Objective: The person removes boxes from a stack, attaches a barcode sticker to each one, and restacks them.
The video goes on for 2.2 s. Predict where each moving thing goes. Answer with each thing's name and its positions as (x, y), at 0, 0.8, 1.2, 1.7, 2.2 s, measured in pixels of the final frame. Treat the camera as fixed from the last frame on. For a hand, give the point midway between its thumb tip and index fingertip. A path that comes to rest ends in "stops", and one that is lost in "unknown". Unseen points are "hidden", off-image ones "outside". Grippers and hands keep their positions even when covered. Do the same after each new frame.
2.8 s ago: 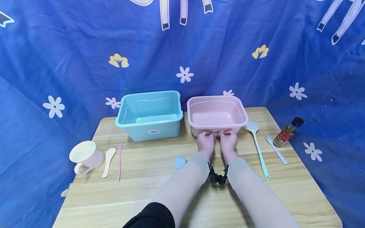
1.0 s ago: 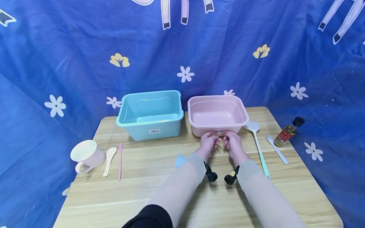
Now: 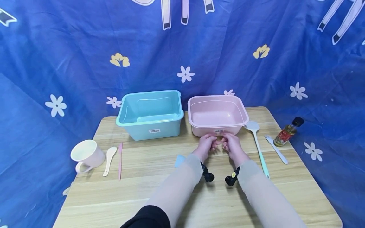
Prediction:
barcode sticker: (219, 131) (218, 132) (222, 133) (233, 119) (194, 102)
pink plastic tub: (218, 115) (217, 115) (220, 118) (232, 103) (193, 84)
left hand: (207, 137) (182, 121) (185, 122) (189, 107) (149, 88)
right hand: (213, 135) (240, 119) (243, 118) (259, 100) (225, 82)

